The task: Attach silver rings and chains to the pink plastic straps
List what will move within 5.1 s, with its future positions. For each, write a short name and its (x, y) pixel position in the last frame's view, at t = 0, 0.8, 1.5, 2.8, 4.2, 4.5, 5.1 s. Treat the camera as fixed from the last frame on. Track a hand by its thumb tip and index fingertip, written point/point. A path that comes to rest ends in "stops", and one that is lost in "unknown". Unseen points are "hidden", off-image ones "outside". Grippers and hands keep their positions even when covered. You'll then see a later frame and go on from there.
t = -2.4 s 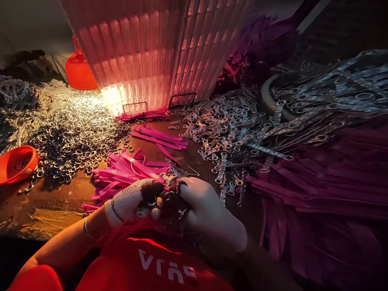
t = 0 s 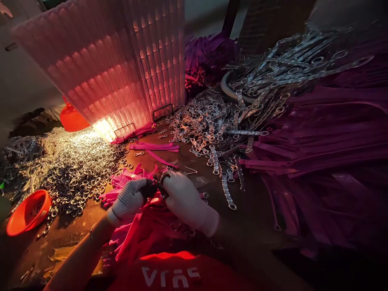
pink plastic strap: (161, 160) (161, 160) (161, 160) (165, 159) (151, 192) (148, 183) hidden
short silver chain link: hidden hidden (185, 154) (193, 161) (162, 186) (167, 180) hidden
left hand: (154, 189)/(156, 194) (131, 183)/(133, 183) (153, 183)/(153, 191) (176, 159)/(178, 160) (159, 198)/(159, 205) (141, 194)/(141, 188) (147, 182)/(151, 177)
right hand: (170, 190)/(163, 189) (181, 179)/(179, 178) (189, 162)/(182, 158) (194, 168)/(188, 169) (166, 200)/(164, 198) (174, 199)/(172, 197) (190, 152)/(188, 151)

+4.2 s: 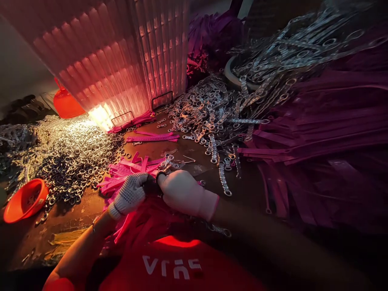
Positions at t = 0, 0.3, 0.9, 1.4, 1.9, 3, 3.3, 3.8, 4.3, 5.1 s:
pink plastic strap: (149, 179) (147, 171) hidden hidden hidden hidden hidden hidden hidden hidden
short silver chain link: hidden hidden hidden hidden hidden hidden hidden hidden (179, 136) (159, 167)
left hand: (157, 185)/(157, 191) (139, 181)/(139, 175) (145, 169)/(149, 165) (154, 170)/(150, 169) (169, 149)/(173, 147) (155, 154)/(152, 164) (157, 170)/(158, 175) (150, 181)/(153, 185) (137, 159)/(143, 163) (154, 167)/(153, 168)
right hand: (164, 187)/(162, 185) (172, 186)/(170, 184) (189, 141)/(187, 141) (170, 179)/(163, 179) (179, 160)/(177, 166) (169, 166)/(164, 166) (170, 169)/(165, 172) (161, 180)/(160, 177) (181, 139)/(181, 140) (170, 172)/(156, 169)

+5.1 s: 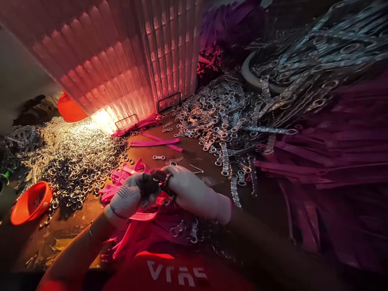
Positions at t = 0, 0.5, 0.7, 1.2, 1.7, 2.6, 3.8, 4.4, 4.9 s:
pink plastic strap: (154, 143) (154, 143) (154, 143) (152, 142) (147, 154) (151, 191) (154, 172) hidden hidden
short silver chain link: (161, 181) (167, 187) (173, 178) (194, 152) (175, 157) (163, 180) (176, 174) hidden hidden
short silver chain link: hidden hidden hidden hidden hidden hidden hidden (196, 148) (163, 191)
left hand: (155, 183)/(154, 182) (167, 190)/(160, 198) (168, 179)/(164, 187) (174, 140)/(177, 138) (163, 146)/(163, 147) (159, 190)/(155, 196) (132, 184)/(133, 182) (149, 180)/(153, 175) (160, 192)/(161, 197)
right hand: (174, 187)/(159, 182) (179, 197)/(177, 201) (178, 190)/(177, 195) (198, 159)/(194, 163) (184, 165)/(173, 157) (171, 187)/(168, 193) (185, 182)/(187, 180) (204, 156)/(195, 152) (173, 197)/(172, 201)

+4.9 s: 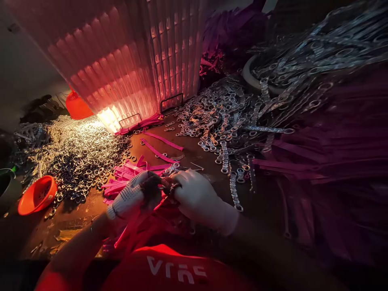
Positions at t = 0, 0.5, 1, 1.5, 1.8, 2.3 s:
pink plastic strap: (158, 154) (158, 154) (152, 146) (156, 166) (156, 181) (152, 191)
short silver chain link: (164, 183) (175, 177) (194, 154) (167, 160) (166, 169) (162, 176)
left hand: (161, 182)/(162, 187) (171, 164)/(170, 174) (173, 160)/(175, 160) (163, 157)/(158, 166) (165, 180)/(160, 183) (158, 185)/(157, 191)
right hand: (173, 189)/(172, 193) (175, 182)/(170, 182) (198, 158)/(191, 154) (179, 169)/(172, 170) (176, 177)/(172, 180) (172, 186)/(169, 183)

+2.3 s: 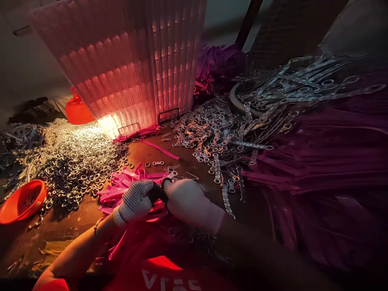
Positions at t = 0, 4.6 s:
left hand: (158, 192)/(157, 198) (138, 172)/(140, 176)
right hand: (172, 193)/(168, 191) (137, 167)/(127, 161)

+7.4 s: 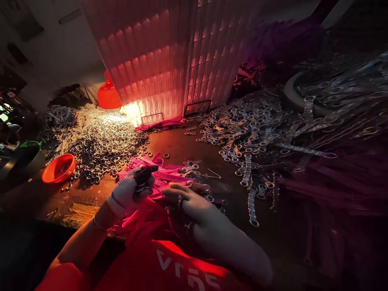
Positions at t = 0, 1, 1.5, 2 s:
left hand: (151, 171)/(154, 175) (177, 197)/(174, 205) (178, 203)/(182, 210) (160, 162)/(162, 163)
right hand: (174, 213)/(164, 211) (199, 205)/(190, 201) (197, 207)/(199, 211) (179, 157)/(177, 158)

